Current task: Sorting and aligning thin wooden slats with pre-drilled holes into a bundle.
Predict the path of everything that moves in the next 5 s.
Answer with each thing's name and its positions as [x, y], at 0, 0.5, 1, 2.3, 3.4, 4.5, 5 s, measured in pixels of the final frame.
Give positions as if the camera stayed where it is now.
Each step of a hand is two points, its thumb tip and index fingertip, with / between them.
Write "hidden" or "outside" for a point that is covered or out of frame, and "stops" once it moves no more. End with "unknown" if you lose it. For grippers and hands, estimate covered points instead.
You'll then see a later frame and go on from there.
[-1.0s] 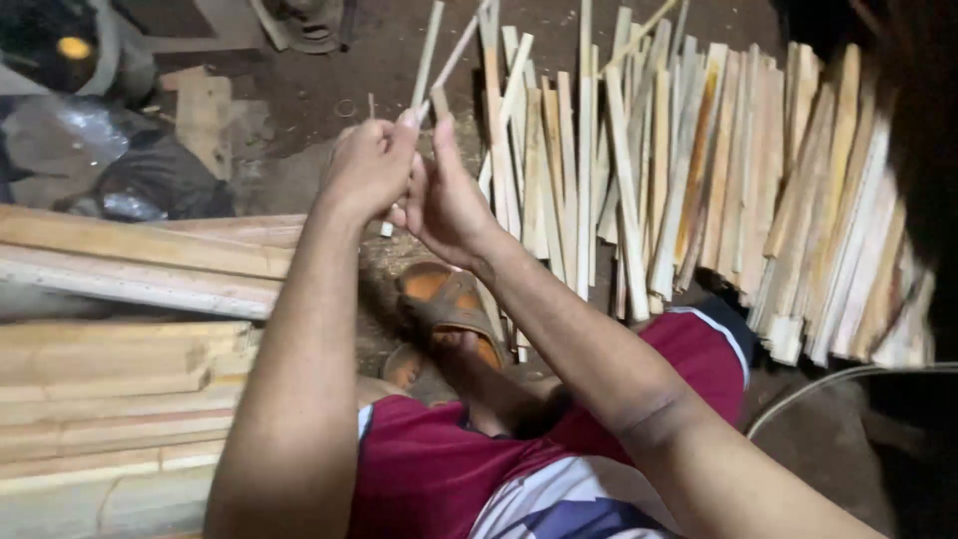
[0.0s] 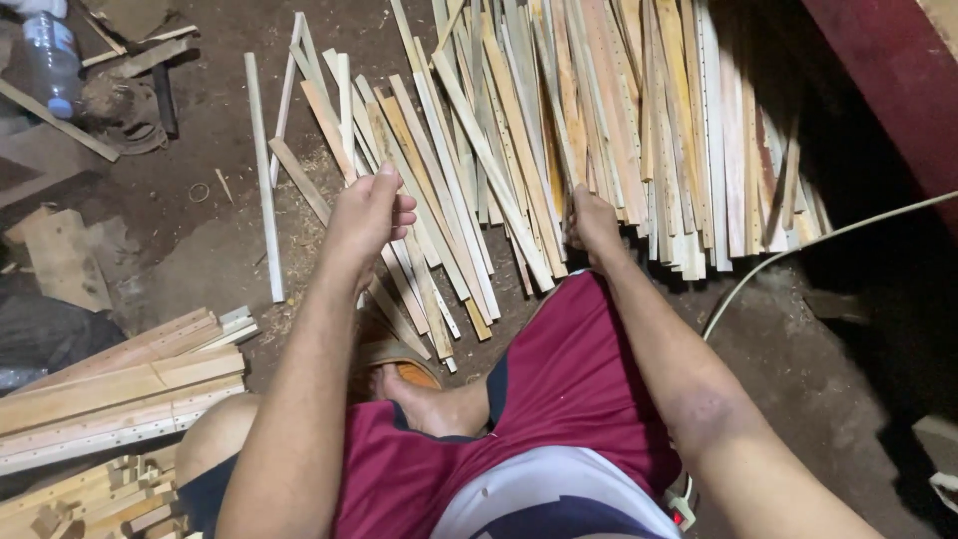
bundle of drilled wooden slats: [558, 93] [343, 190] [337, 210] [329, 200] [338, 195] [365, 175] [353, 184]
yellowish wooden slat: hidden hidden hidden hidden [523, 120] [382, 177] hidden
left hand: [388, 167]/[401, 186] [361, 171]/[365, 187] [350, 176]/[355, 197] [323, 164]/[351, 182] [368, 185]/[358, 191] [406, 184]/[385, 190] [399, 191]/[381, 193]
right hand: [584, 195]/[571, 207] [484, 258]/[474, 268] [520, 219]/[519, 223] [544, 213]/[554, 212] [545, 220]/[546, 220] [463, 323]/[465, 312] [602, 193]/[616, 192]

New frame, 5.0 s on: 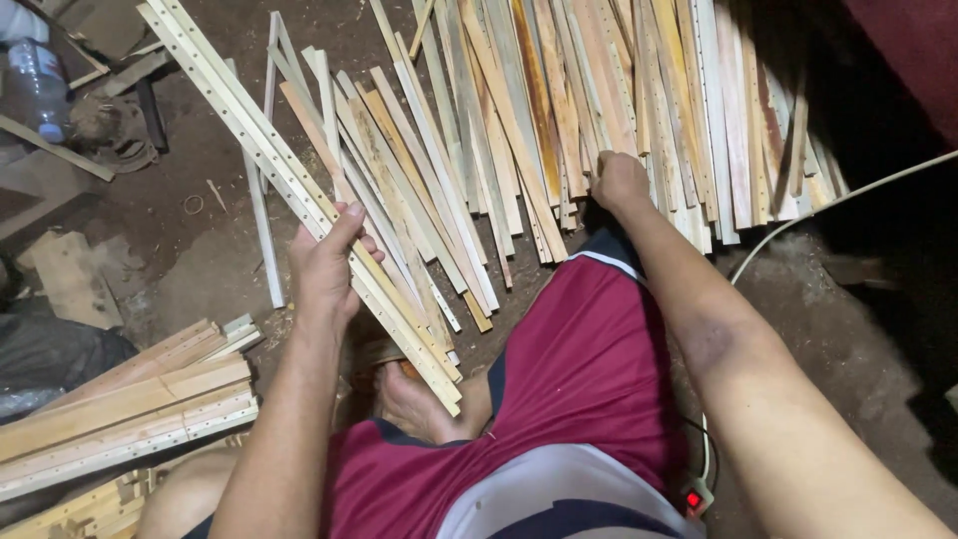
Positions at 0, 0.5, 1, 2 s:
bundle of drilled wooden slats: [307, 204] [314, 203] [337, 184] [312, 205]
tan wooden slat: [597, 63] [592, 46] [377, 139] [323, 189]
left hand: [356, 207]/[340, 209] [357, 209]/[344, 213] [382, 203]/[363, 201] [366, 217]/[359, 204]
right hand: [587, 178]/[601, 175] [601, 159]/[595, 162] [478, 326]/[469, 303] [747, 159]/[730, 163]

